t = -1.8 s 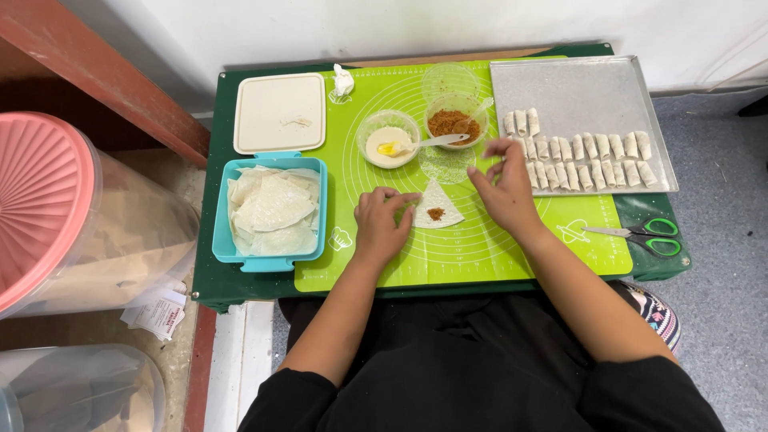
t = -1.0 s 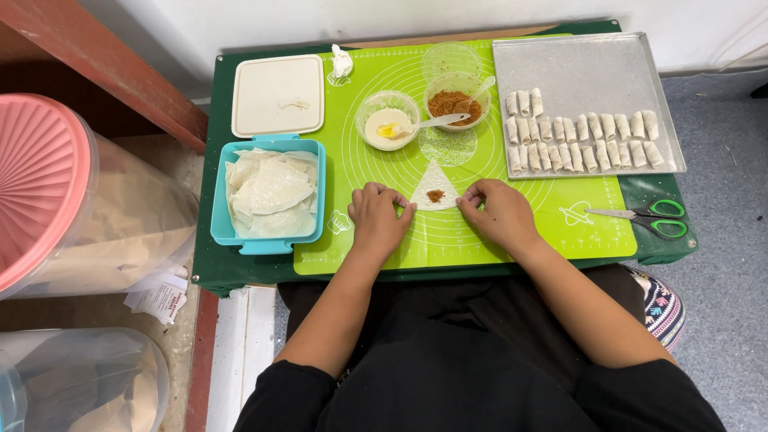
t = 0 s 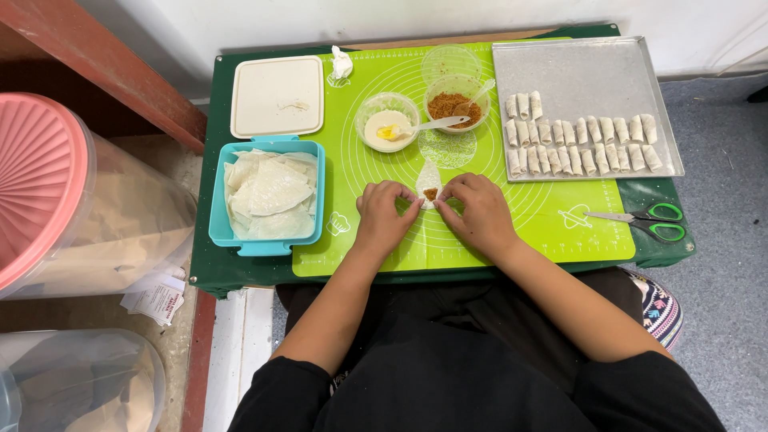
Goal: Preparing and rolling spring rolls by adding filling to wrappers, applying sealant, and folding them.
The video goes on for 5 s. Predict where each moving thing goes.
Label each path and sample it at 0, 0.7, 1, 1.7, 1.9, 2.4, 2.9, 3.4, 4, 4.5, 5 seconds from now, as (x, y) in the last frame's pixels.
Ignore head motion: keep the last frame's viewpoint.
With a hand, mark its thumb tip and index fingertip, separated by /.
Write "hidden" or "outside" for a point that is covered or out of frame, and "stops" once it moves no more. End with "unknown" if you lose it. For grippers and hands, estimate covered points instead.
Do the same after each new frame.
left hand: (420, 204)/(411, 204) (424, 202)/(417, 201) (427, 202)/(422, 201) (426, 204)/(428, 205) (426, 205)/(427, 206) (422, 228)/(427, 203) (427, 233)/(427, 202) (422, 224)/(426, 204) (418, 213)/(422, 204) (420, 206)/(418, 204) (425, 213)/(422, 203)

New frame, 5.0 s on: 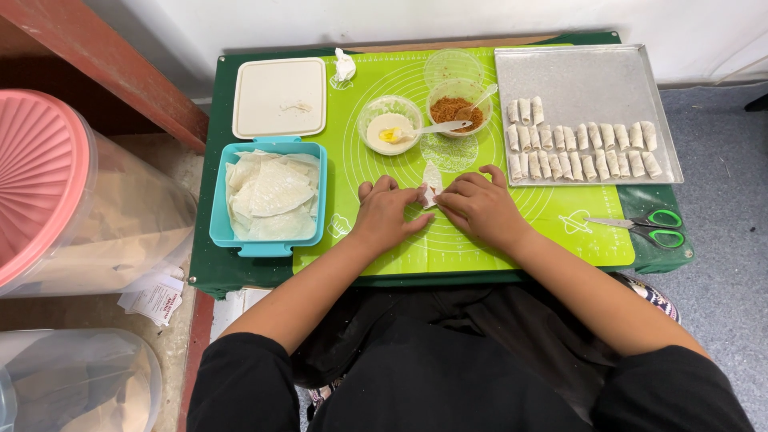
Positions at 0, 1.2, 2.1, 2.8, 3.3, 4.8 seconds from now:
left hand: (427, 215)/(424, 204) (423, 201)/(422, 198) (422, 197)/(418, 197) (423, 192)/(416, 191) (420, 194)/(418, 192) (421, 187)/(418, 180)
right hand: (440, 205)/(440, 202) (444, 200)/(444, 197) (445, 198)/(447, 194) (445, 191)/(450, 191) (444, 194)/(445, 189) (442, 182)/(443, 177)

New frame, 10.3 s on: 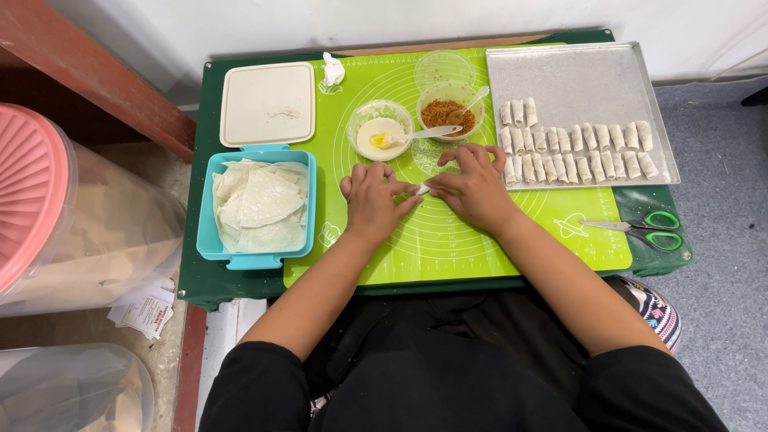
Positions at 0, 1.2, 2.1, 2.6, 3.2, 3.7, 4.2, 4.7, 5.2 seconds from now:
white spring roll wrapper: (422, 190) (423, 187) (418, 185) (421, 185) (424, 184) (429, 185) (434, 188) (435, 178) (536, 89)
left hand: (414, 198)/(413, 193) (415, 191)/(412, 186) (411, 192)/(410, 188) (413, 191)/(410, 188) (413, 189)/(414, 187) (417, 188)/(417, 186) (428, 198)/(423, 189) (425, 187)/(423, 185) (422, 179)/(421, 168)
right hand: (430, 190)/(433, 186) (428, 181)/(430, 182) (429, 182)/(428, 179) (429, 185)/(426, 176) (433, 185)/(432, 188) (429, 198)/(432, 175) (434, 193)/(435, 185) (435, 187)/(434, 170) (539, 90)/(546, 80)

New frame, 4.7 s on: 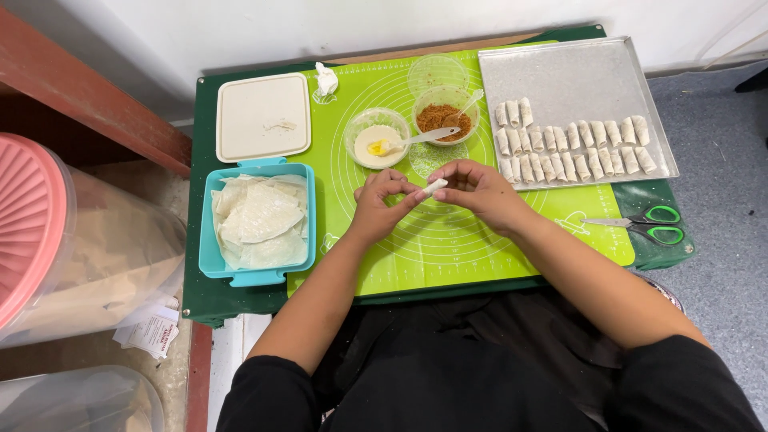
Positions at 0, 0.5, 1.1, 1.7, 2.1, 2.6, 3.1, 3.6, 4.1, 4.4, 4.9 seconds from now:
white spring roll wrapper: (434, 186) (530, 94) (539, 107) stops
white spring roll wrapper: (264, 215) (264, 215) (264, 215) (264, 215) (264, 215) (264, 215) (258, 207) (277, 162) (410, 202) (430, 208) (429, 206)
left hand: (424, 196)/(422, 194) (422, 188)/(420, 177) (415, 180)/(416, 176) (413, 182)/(416, 177) (405, 177)/(410, 170) (257, 207)/(251, 199) (258, 236)/(252, 220) (202, 194)/(269, 204) (399, 185)/(399, 183) (419, 180)/(409, 163) (428, 143)/(427, 129)
right hand: (435, 196)/(432, 178) (534, 94)/(540, 82) (538, 105)/(540, 98) (538, 107)/(538, 99) (557, 76)/(573, 56) (337, 213)/(333, 205) (283, 219)/(279, 213) (290, 154)/(281, 150) (437, 200)/(434, 171) (453, 210)/(458, 172) (480, 94)/(489, 81)

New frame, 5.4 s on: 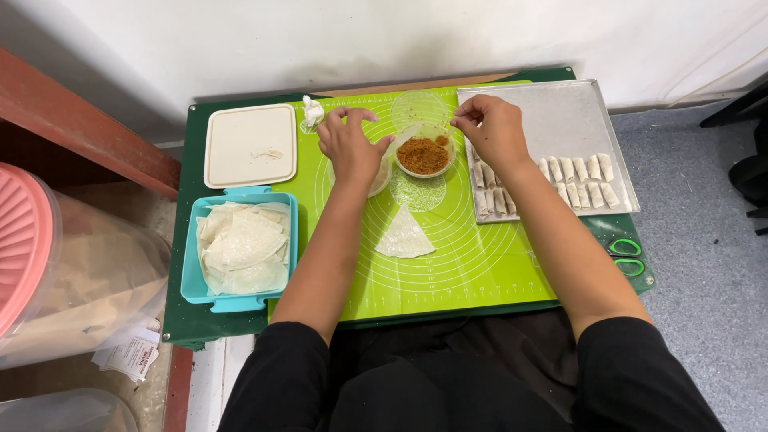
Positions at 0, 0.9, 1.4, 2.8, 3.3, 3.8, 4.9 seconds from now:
clear plastic filling spoon: (449, 132) (443, 148) (449, 146) (434, 202) (423, 230) (422, 232) (453, 164)
left hand: (387, 140)/(373, 122) (403, 172)/(400, 163) (407, 174)/(402, 167) (393, 258)/(386, 243) (387, 259)/(381, 256) (387, 258)/(382, 256) (383, 256)/(379, 241)
right hand: (457, 121)/(458, 114) (452, 143)/(453, 140) (468, 140)/(469, 137) (451, 194)/(455, 192) (434, 224)/(440, 219) (434, 226)/(441, 221) (471, 163)/(482, 168)

